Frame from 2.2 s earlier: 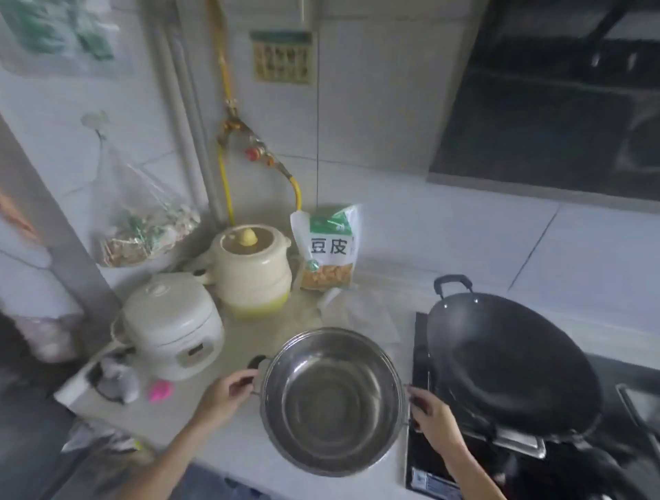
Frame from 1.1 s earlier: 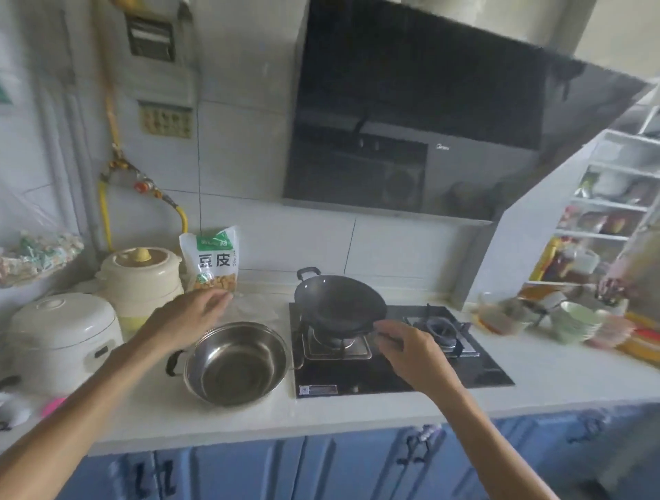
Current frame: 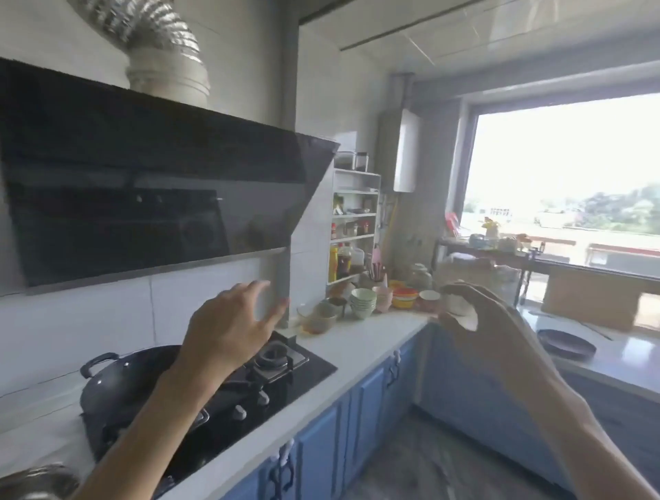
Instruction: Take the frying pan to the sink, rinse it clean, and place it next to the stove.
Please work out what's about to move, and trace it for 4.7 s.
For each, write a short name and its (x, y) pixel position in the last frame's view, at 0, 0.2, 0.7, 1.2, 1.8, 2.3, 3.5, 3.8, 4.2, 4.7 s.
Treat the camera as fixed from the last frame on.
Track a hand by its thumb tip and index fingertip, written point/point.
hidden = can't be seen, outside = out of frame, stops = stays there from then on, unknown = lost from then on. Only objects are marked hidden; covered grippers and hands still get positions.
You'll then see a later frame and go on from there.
black frying pan: (565, 344) (565, 344) (565, 344) (565, 344) (565, 344) (566, 344) outside outside outside outside
left hand: (290, 293)/(272, 276) (415, 306)/(396, 288) (586, 312)/(570, 301) (565, 313)/(557, 309) (548, 324)/(546, 319) (535, 333)/(536, 330) outside outside outside outside
right hand: (439, 314)/(432, 287) (551, 344)/(546, 321) outside (651, 334)/(648, 328) (620, 338)/(617, 336) (596, 345)/(594, 344) outside outside outside outside

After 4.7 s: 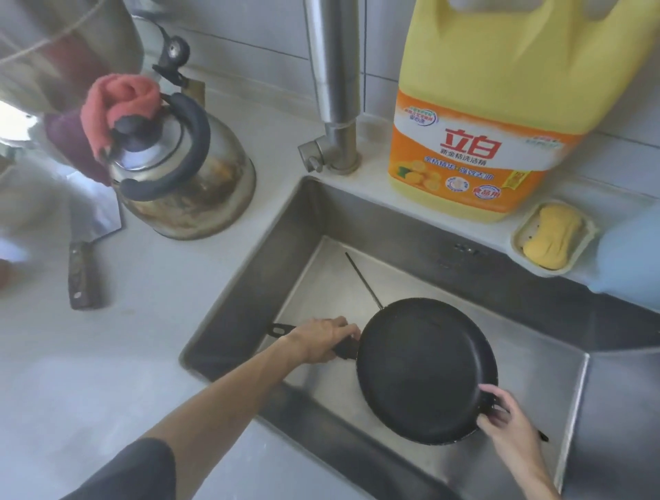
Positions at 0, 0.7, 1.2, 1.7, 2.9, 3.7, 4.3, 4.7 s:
black frying pan: (426, 370) (427, 367) (425, 369) (432, 368) (350, 279) (371, 258) (340, 334) (374, 262)
left hand: (336, 349)/(354, 332) (316, 165)/(318, 158) (313, 204)/(302, 191) (310, 342)/(312, 327) (174, 308)/(180, 278) (206, 359)/(209, 327) (155, 348)/(164, 314) (208, 371)/(211, 339)
right hand: (481, 424)/(476, 392) (482, 422)/(477, 390) (483, 424)/(478, 395) (491, 418)/(484, 391) (430, 317)/(421, 287) (470, 263)/(453, 229) (422, 329)/(405, 311) (485, 268)/(463, 252)

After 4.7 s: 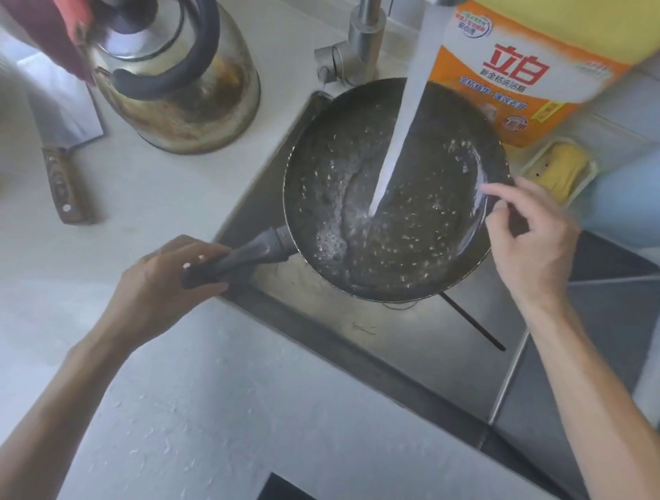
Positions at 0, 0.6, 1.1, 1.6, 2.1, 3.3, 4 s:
black frying pan: (395, 190) (354, 256) (368, 265) (393, 229) (380, 250) (373, 242) (430, 215)
left hand: (228, 287)/(232, 257) (182, 249)/(190, 218) (217, 239)/(224, 235) (227, 209)/(232, 236) (232, 242)/(238, 215) (206, 194)/(212, 170) (240, 219)/(246, 195)
right hand: (506, 199)/(486, 184) (429, 266)/(411, 251) (432, 293)/(436, 269) (465, 225)/(462, 202) (444, 213)/(434, 223) (444, 258)/(443, 229) (499, 304)/(514, 212)

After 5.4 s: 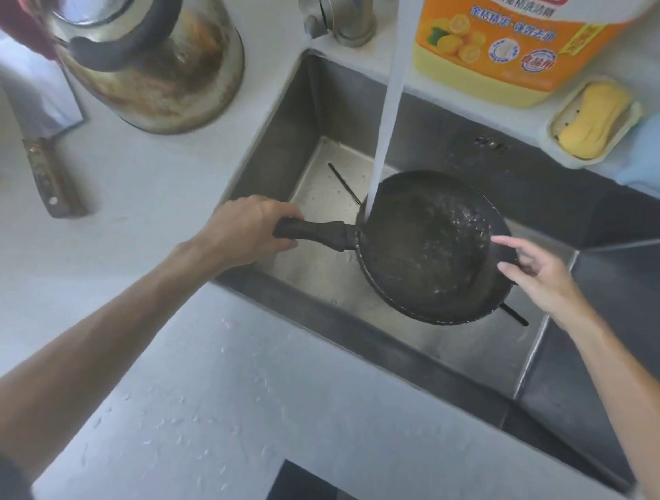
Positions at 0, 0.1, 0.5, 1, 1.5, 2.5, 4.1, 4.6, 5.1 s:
left hand: (296, 237)/(302, 221) (312, 235)/(316, 221) (322, 235)/(324, 226) (337, 196)/(333, 173) (311, 43)/(299, 26) (319, 245)/(328, 237) unknown
right hand: (500, 268)/(489, 240) (512, 273)/(503, 242) (491, 285)/(486, 257) (482, 293)/(479, 266) stops

